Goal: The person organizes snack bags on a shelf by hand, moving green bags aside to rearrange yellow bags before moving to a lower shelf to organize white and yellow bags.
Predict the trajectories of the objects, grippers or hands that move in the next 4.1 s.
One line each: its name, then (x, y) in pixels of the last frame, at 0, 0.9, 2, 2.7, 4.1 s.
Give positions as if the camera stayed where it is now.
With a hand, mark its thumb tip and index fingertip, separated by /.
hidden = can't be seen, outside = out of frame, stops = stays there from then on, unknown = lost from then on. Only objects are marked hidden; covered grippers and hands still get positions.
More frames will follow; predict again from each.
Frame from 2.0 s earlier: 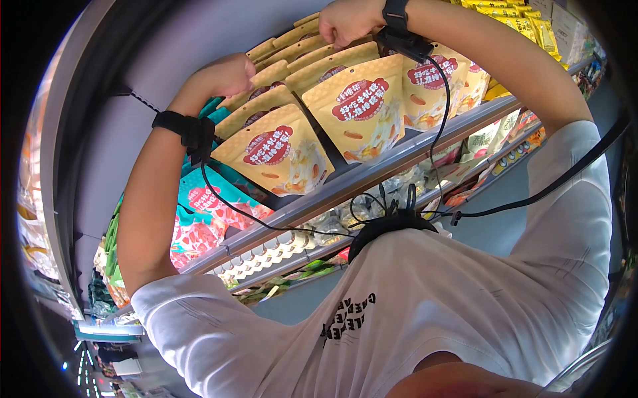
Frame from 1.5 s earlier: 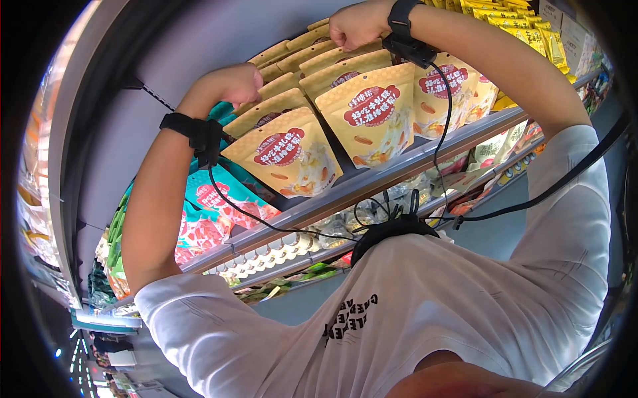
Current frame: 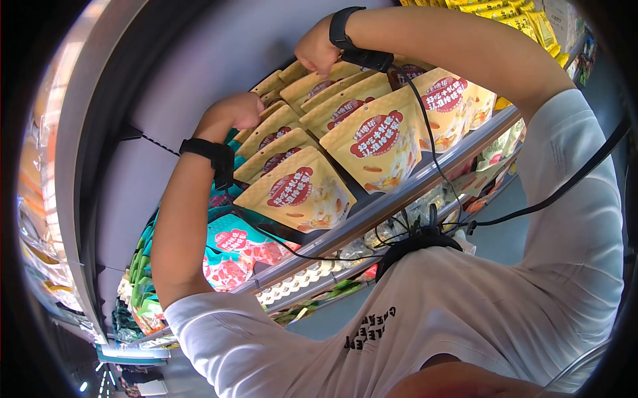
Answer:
yellow nougat pouch with red label: hidden hidden (301, 73) (309, 73) (315, 67)
left hand: (256, 121)/(247, 120) (248, 111)/(250, 112) (243, 118)/(238, 122) (231, 127)/(234, 128) (239, 121)/(235, 124)
right hand: (326, 76)/(330, 65) (336, 65)/(327, 64) (319, 59)/(324, 54) (299, 58)/(301, 54) (327, 52)/(338, 44)

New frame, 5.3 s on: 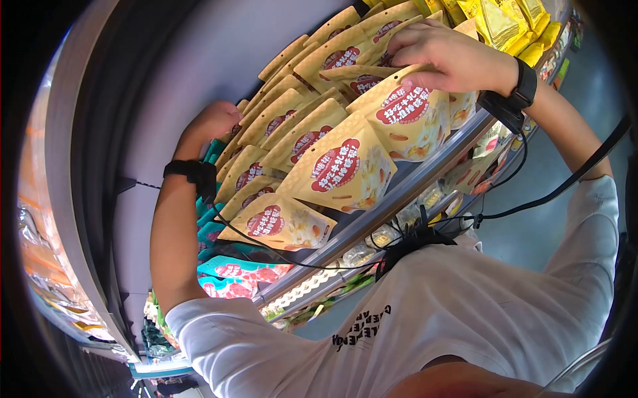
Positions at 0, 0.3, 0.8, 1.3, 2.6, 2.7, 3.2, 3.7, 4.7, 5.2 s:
yellow nougat pouch with red label: (462, 104) (462, 104) (462, 104) (463, 71) (455, 75) stops
yellow nougat pouch with red label: (361, 80) (361, 80) (361, 80) (361, 80) (369, 80) (369, 81) (377, 67) (376, 68) (372, 80) (372, 80)
yellow nougat pouch with red label: hidden hidden hidden (428, 39) (422, 43) (420, 44) (421, 39) (423, 40) (416, 46) (416, 46)
left hand: (239, 118)/(236, 123) (218, 120)/(217, 125) (191, 152)/(194, 148) (373, 110)/(362, 80) (352, 65)/(349, 45) (354, 66)/(356, 49) (357, 63)/(343, 67) (353, 66)/(339, 71) (308, 83)/(303, 86) (287, 125)/(286, 123)
right hand: (411, 83)/(402, 64) (406, 89)/(396, 72) (432, 80)/(417, 62) (472, 41)/(455, 28) (431, 19)/(422, 14) (427, 27)/(420, 22) (433, 20)/(430, 19) (435, 19)/(432, 17) (424, 34)/(411, 27) (386, 70)/(387, 61)

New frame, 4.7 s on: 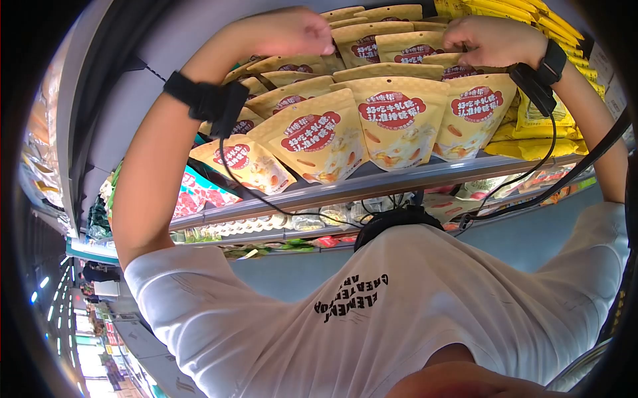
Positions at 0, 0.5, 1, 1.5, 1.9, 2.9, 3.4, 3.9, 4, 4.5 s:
yellow nougat pouch with red label: (412, 50) (400, 54) (382, 60) (388, 69) (384, 66) stops
yellow nougat pouch with red label: (367, 45) (367, 45) (367, 45) (367, 45) (367, 45) (367, 46) (361, 46) (375, 58) stops
yellow nougat pouch with red label: hidden hidden hidden hidden (420, 44) (447, 46) (455, 33) (453, 53) (453, 53) (459, 54)
left hand: (328, 48)/(324, 49) (291, 75)/(292, 73) (277, 75)/(268, 77) (279, 77)/(273, 79) (312, 44)/(299, 47) (368, 26)/(364, 20) (355, 28)/(347, 26) (370, 47)/(355, 45) (370, 49)/(353, 45) (383, 34)/(363, 32)
right hand: (464, 62)/(456, 50) (402, 71)/(410, 65) (400, 37)/(402, 38) (401, 52)/(410, 48) (446, 39)/(450, 35) (469, 25)/(470, 25) (467, 5)/(468, 4) (471, 46)/(471, 39) (470, 47)/(470, 39) (492, 38)/(495, 31)

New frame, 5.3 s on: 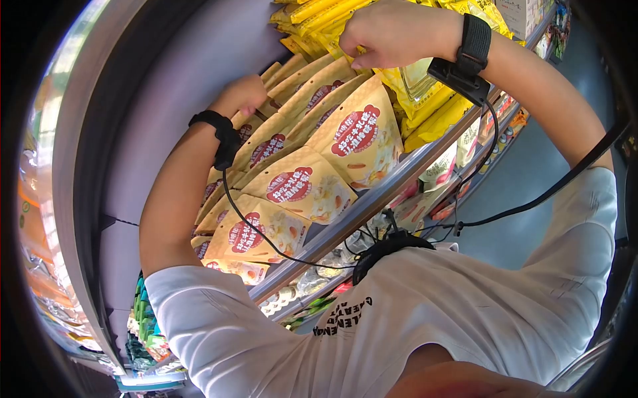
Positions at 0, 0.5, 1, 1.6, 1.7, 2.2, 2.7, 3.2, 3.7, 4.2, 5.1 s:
yellow nougat pouch with red label: (261, 99) (227, 69) (221, 112) (249, 128) (251, 133) (250, 133) (250, 133) (250, 133) (250, 133) (250, 133) hidden
yellow nougat pouch with red label: (286, 72) (286, 72) (286, 72) (286, 72) (286, 72) (286, 72) (265, 98) (278, 78) (269, 82) (269, 82) hidden
left hand: (256, 96)/(255, 101) (183, 72)/(184, 79) (184, 108)/(183, 118) (225, 136)/(227, 140) (226, 143)/(229, 145) (223, 127)/(219, 123) (232, 123)/(228, 122) (244, 106)/(240, 105) (232, 85)/(224, 91) (208, 81)/(197, 91) (309, 171)/(308, 144)
right hand: (361, 65)/(363, 56) (345, 59)/(346, 50) (320, 72)/(325, 61) (309, 51)/(316, 41) (307, 53)/(315, 43) (235, 75)/(242, 69) (261, 84)/(261, 84) (268, 58)/(271, 56) (267, 63)/(270, 57) (275, 47)/(287, 35) (540, 55)/(534, 50)

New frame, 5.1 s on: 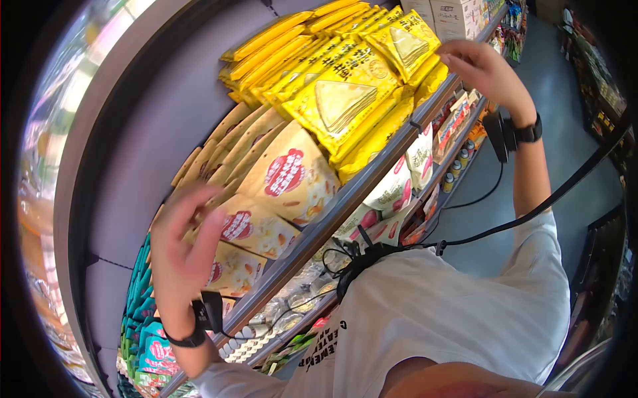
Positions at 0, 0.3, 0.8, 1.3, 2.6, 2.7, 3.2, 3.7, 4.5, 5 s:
left hand: (216, 211)/(215, 191) (263, 286)/(262, 267) (319, 324)/(325, 314) (372, 362)/(376, 360) (392, 372)/(389, 372) (389, 368)/(386, 368) (402, 352)/(401, 352) (427, 359)/(424, 361) (438, 272)/(437, 276) (456, 301)/(455, 305)
right hand: (445, 58)/(443, 56) (480, 95)/(475, 94) (495, 168)/(491, 168) (427, 241)/(423, 241) (448, 222)/(450, 225) (458, 230)/(457, 232) (494, 242)/(494, 240) (501, 233)/(501, 233) (531, 223)/(530, 223) (534, 221)/(531, 218)

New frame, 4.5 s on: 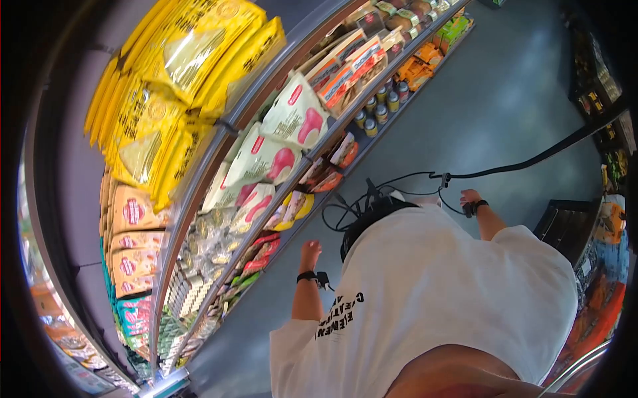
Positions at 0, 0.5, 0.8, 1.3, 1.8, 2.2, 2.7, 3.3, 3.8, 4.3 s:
white pouch with pink apple picture: (253, 207) (253, 207) (253, 207) (253, 207) (253, 207) (253, 207) (249, 203) (254, 197) (261, 195) (266, 191)
left hand: (317, 241)/(319, 243) (336, 270)/(338, 273) (351, 300)/(352, 300) (392, 343)/(392, 344) (307, 301)/(305, 299) (258, 199)/(241, 193) (228, 193)/(227, 200) (226, 184)/(224, 186) (226, 180)/(221, 177) (231, 180)/(227, 172)
right hand: (457, 192)/(458, 191) (460, 192)/(458, 186) (436, 189)/(437, 188) (417, 187)/(418, 186) (425, 187)/(424, 183) (440, 185)/(441, 186) (433, 227)/(433, 227) (411, 220)/(413, 219) (421, 234)/(427, 233) (413, 236)/(416, 235)

